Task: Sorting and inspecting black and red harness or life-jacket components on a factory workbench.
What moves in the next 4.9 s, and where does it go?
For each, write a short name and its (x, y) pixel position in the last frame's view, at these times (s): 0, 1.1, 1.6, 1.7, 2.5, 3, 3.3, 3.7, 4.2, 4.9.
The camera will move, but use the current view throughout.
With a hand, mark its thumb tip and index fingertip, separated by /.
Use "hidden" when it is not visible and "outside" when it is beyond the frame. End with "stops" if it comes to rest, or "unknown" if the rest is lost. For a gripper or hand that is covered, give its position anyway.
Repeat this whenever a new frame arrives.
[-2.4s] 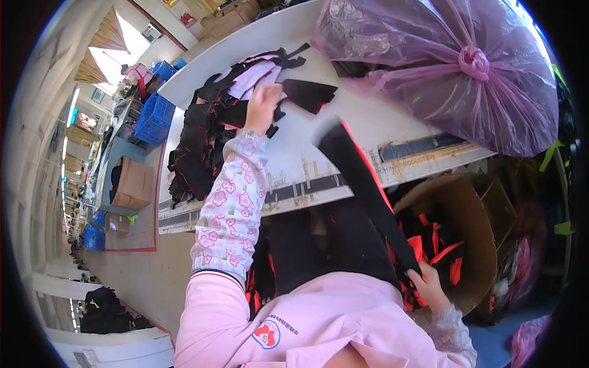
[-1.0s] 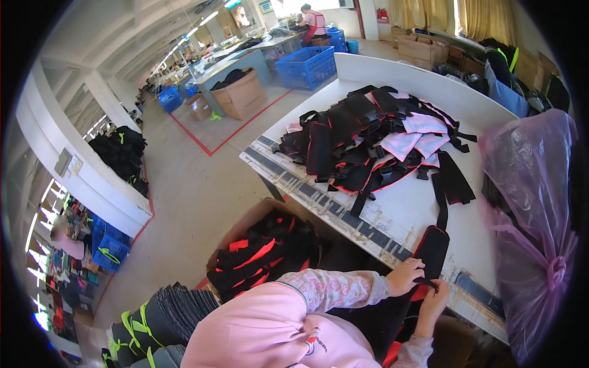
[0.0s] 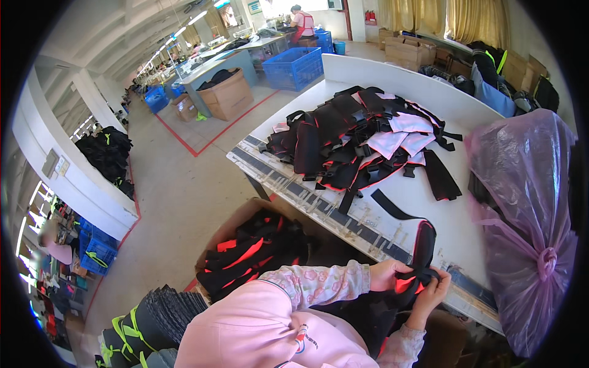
black and red padded strap: (419, 265) (427, 263) (427, 270) (427, 272) (410, 260) (410, 249) (399, 247) (410, 262) outside hidden
black and red padded strap: (441, 177) (441, 177) (441, 177) (441, 177) (441, 177) (441, 177) (441, 177) (441, 177) (434, 175) (422, 256)
left hand: (411, 270)/(420, 275) (410, 259)/(418, 262) (409, 252)/(417, 259) (412, 251)/(420, 259) (414, 257)/(414, 259) (426, 247)/(419, 246) (424, 206)/(416, 204) (457, 201)/(448, 199) (432, 187)/(421, 196) (401, 263)/(400, 253)
right hand: (434, 277)/(435, 273) (435, 282)/(432, 282) (447, 284)/(439, 274) (448, 285)/(438, 272) (412, 278)/(431, 268) (407, 272)/(422, 270) (394, 300)/(389, 303) (401, 350)/(393, 349) outside (405, 291)/(423, 270)

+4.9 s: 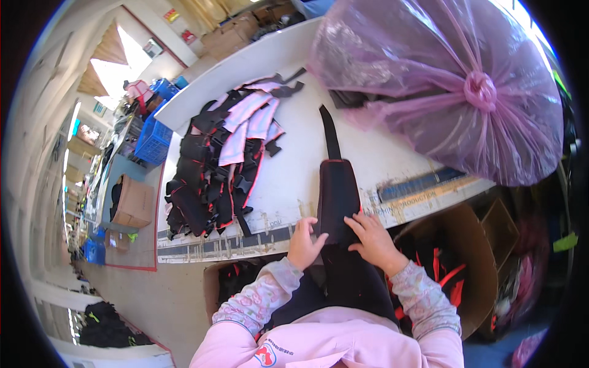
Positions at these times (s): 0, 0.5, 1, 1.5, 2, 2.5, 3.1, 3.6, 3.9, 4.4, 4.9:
black and red padded strap: (338, 210) (326, 207) (332, 214) (328, 214) (324, 220) (355, 226) (351, 236) (336, 243) (335, 242) (343, 240) (337, 229)
left hand: (326, 233)/(316, 226) (338, 235)/(336, 220) (342, 239)/(336, 223) (318, 219)/(322, 211) (312, 223)/(324, 222) (335, 219)/(340, 219) (318, 238)/(333, 233) (303, 234)/(320, 237) (301, 238)/(320, 229) (315, 253)/(320, 242) (320, 224)/(314, 219)
right hand: (354, 248)/(350, 220) (352, 230)/(351, 222) (359, 218)/(355, 212) (345, 222)/(340, 217) (344, 217)/(343, 215) (383, 211)/(366, 205) (384, 219)/(378, 212) (373, 219)/(364, 221) (370, 227)/(354, 232) (377, 217)/(361, 220) (345, 237)/(360, 218)

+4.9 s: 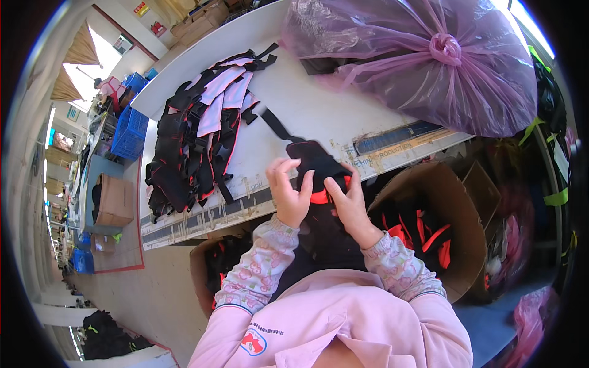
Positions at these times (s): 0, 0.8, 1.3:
black and red padded strap: (319, 173) (307, 165) (313, 171)
left hand: (302, 167)/(296, 162) (297, 145)/(297, 153) (277, 99)/(270, 104)
right hand: (329, 180)/(341, 165) (304, 188)/(322, 166) (345, 232)/(343, 236)

